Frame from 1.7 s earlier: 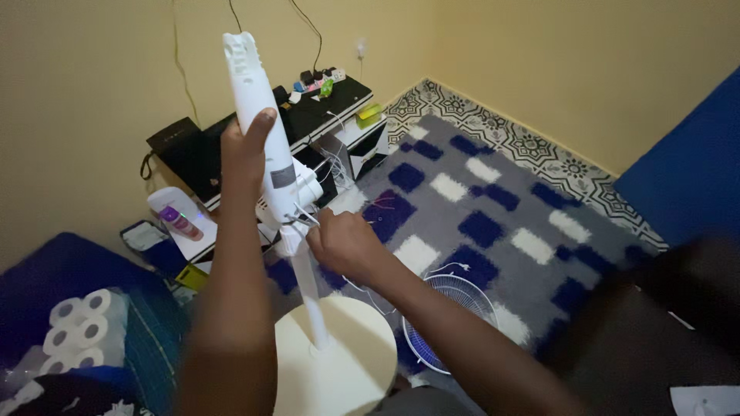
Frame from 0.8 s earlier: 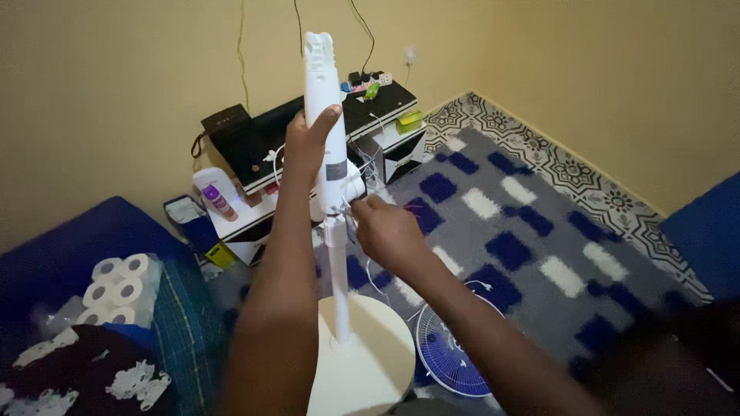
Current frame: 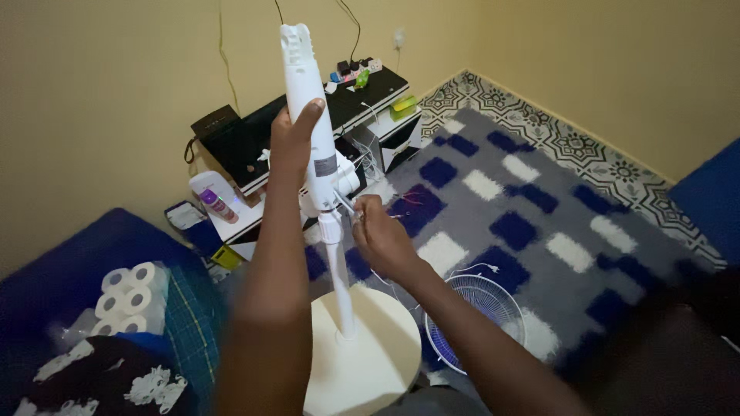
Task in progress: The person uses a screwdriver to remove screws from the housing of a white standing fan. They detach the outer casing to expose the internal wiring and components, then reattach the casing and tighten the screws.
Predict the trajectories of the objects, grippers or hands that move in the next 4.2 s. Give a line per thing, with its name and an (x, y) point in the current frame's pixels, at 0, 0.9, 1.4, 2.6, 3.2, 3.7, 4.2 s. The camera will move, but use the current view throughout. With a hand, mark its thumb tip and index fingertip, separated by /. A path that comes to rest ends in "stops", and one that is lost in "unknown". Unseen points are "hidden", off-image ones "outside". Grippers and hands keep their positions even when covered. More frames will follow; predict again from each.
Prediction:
clear-handled screwdriver: (347, 206) (363, 216) (411, 214) (355, 212) (356, 212) (355, 213) (350, 214)
left hand: (317, 101)/(320, 105) (326, 108)/(327, 113) (310, 112)/(311, 117) (300, 109)/(315, 115) (303, 108)/(320, 115) (310, 109)/(319, 116) (317, 113)/(322, 114)
right hand: (354, 220)/(361, 202) (352, 211)/(358, 216) (400, 228)/(406, 229) (364, 223)/(360, 211) (364, 223)/(363, 211) (361, 219)/(358, 220) (364, 230)/(370, 231)

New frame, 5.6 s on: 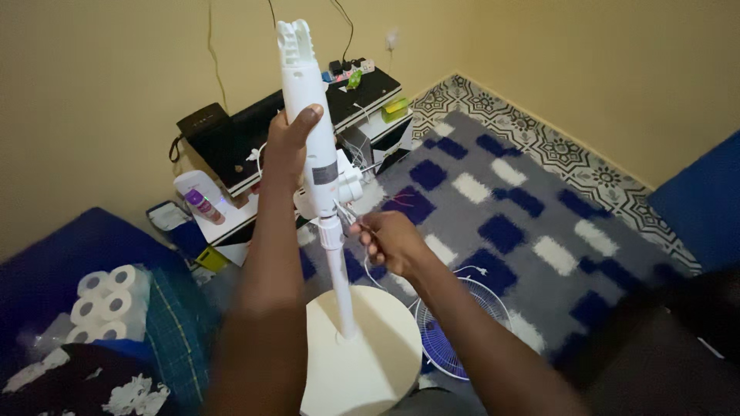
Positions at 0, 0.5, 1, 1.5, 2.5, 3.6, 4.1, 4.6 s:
clear-handled screwdriver: (360, 224) (362, 229) (350, 216) (351, 212) (350, 207) (352, 208) (355, 211) (365, 190)
right hand: (366, 219)/(357, 231) (364, 218)/(353, 235) (356, 219)/(364, 224) (357, 213)/(369, 219) (359, 213)/(369, 217) (361, 216)/(367, 210) (362, 221)/(364, 209) (354, 201)/(353, 200)

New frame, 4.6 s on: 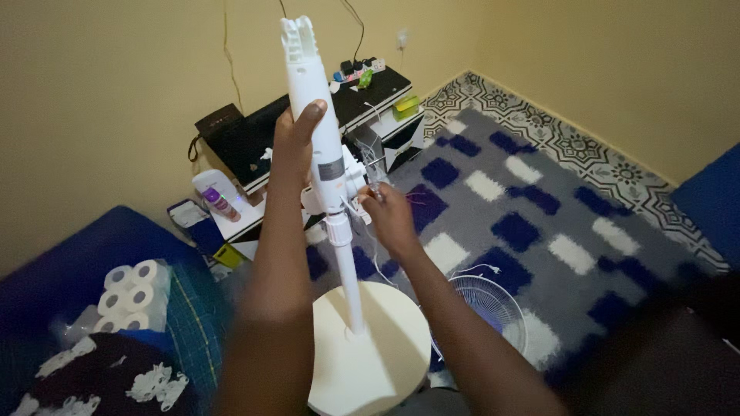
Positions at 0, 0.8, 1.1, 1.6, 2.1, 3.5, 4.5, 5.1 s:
clear-handled screwdriver: (375, 188) (368, 187) (386, 190) (387, 195) (369, 230) (343, 255) (338, 242) (348, 219)
right hand: (364, 199)/(363, 198) (358, 204)/(357, 208) (373, 204)/(376, 209) (378, 210)/(378, 211) (370, 238)/(369, 230) (348, 225)/(326, 231) (344, 220)/(332, 245) (349, 221)/(353, 238)

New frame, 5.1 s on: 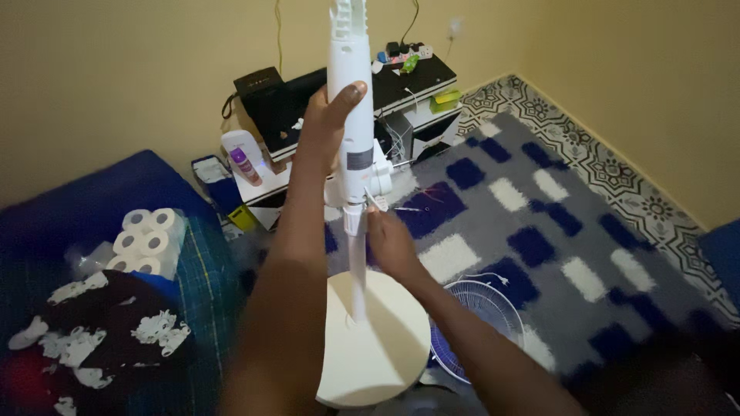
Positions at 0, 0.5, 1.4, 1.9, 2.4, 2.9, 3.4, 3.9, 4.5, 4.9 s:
clear-handled screwdriver: (371, 208) (374, 208) (384, 156) (431, 149) (445, 166) (453, 152) (436, 156) (436, 155) (434, 156) (432, 161)
white fan housing cover: (356, 125) (355, 125) (379, 104) (409, 110) (421, 125) (425, 117) (404, 112) (408, 115) (415, 117) (402, 114)
left hand: (358, 89)/(364, 93) (358, 88)/(363, 92) (342, 73)/(371, 78) (347, 74)/(365, 72) (369, 73)/(385, 69) (375, 77)/(386, 75) (343, 74)/(369, 77) (341, 75)/(364, 74) (341, 75)/(376, 83) (328, 72)/(363, 69)
right hand: (373, 211)/(372, 228) (378, 209)/(383, 228) (351, 175)/(386, 145) (402, 169)/(409, 142) (437, 169)/(400, 156) (429, 166)/(414, 164) (414, 171)/(410, 154) (418, 167)/(413, 156) (421, 169)/(414, 167) (410, 170)/(404, 160)

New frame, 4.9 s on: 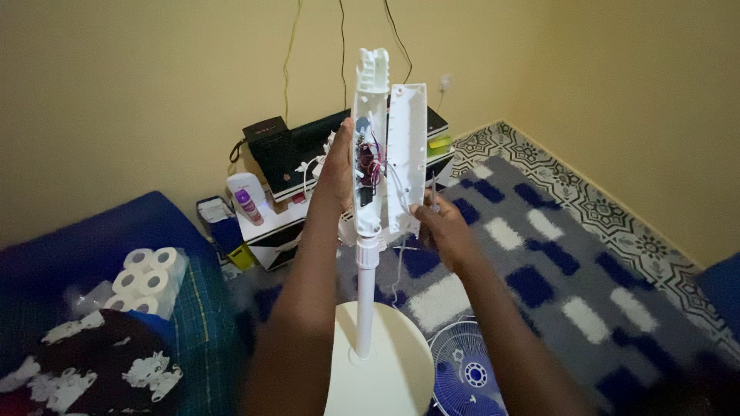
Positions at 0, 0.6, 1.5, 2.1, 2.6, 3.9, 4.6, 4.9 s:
clear-handled screwdriver: (434, 199) (420, 204) (410, 212) (428, 212) (436, 213) (436, 224) (408, 229) (406, 228)
white fan housing cover: (407, 158) (392, 161) (394, 161) (404, 160) (424, 159) (410, 176) (397, 170) (395, 166)
left hand: (345, 123)/(374, 121) (337, 120)/(368, 123) (341, 126)/(366, 129) (354, 143)/(359, 137) (359, 145)/(373, 134) (356, 148)/(368, 137) (341, 147)/(359, 135) (334, 144)/(354, 143)
right hand: (414, 206)/(409, 198) (397, 215)/(397, 196) (384, 224)/(385, 207) (408, 232)/(404, 208) (407, 241)/(404, 211) (430, 239)/(403, 230) (380, 240)/(391, 210) (382, 234)/(390, 209)

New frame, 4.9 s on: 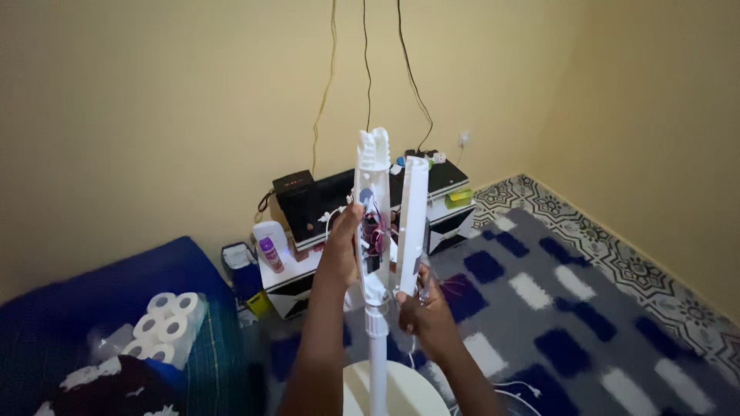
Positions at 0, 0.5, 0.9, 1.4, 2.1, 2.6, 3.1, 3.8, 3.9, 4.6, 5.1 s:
white standing fan: (376, 312) (379, 309) (378, 308) (378, 307) (375, 305) (374, 303) (376, 306) (377, 308) (378, 309) (393, 299) (395, 312)
clear-handled screwdriver: (422, 288) (426, 285) (425, 283) (423, 283) (400, 284) (399, 282) (399, 285) (441, 295) (436, 305) (410, 302) (454, 359)
white fan housing cover: (412, 226) (411, 223) (409, 223) (407, 222) (394, 221) (390, 220) (392, 223) (380, 229) (377, 229) (382, 233) (389, 297)
left hand: (355, 207)/(373, 205) (355, 205)/(376, 194) (357, 206)/(373, 187) (363, 202)/(374, 184) (366, 201)/(380, 184) (362, 201)/(374, 183) (374, 207)/(381, 186) (388, 234)/(377, 199) (388, 235)/(379, 203) (391, 246)/(385, 213) (399, 307)/(385, 277)
right hand: (398, 293)/(406, 267) (399, 291)/(406, 264) (398, 291)/(405, 262) (392, 289)/(410, 257) (374, 285)/(414, 243) (373, 285)/(411, 245) (373, 286)/(412, 246) (417, 298)/(415, 275) (415, 305)/(414, 282) (387, 313)/(392, 278) (436, 359)/(443, 348)

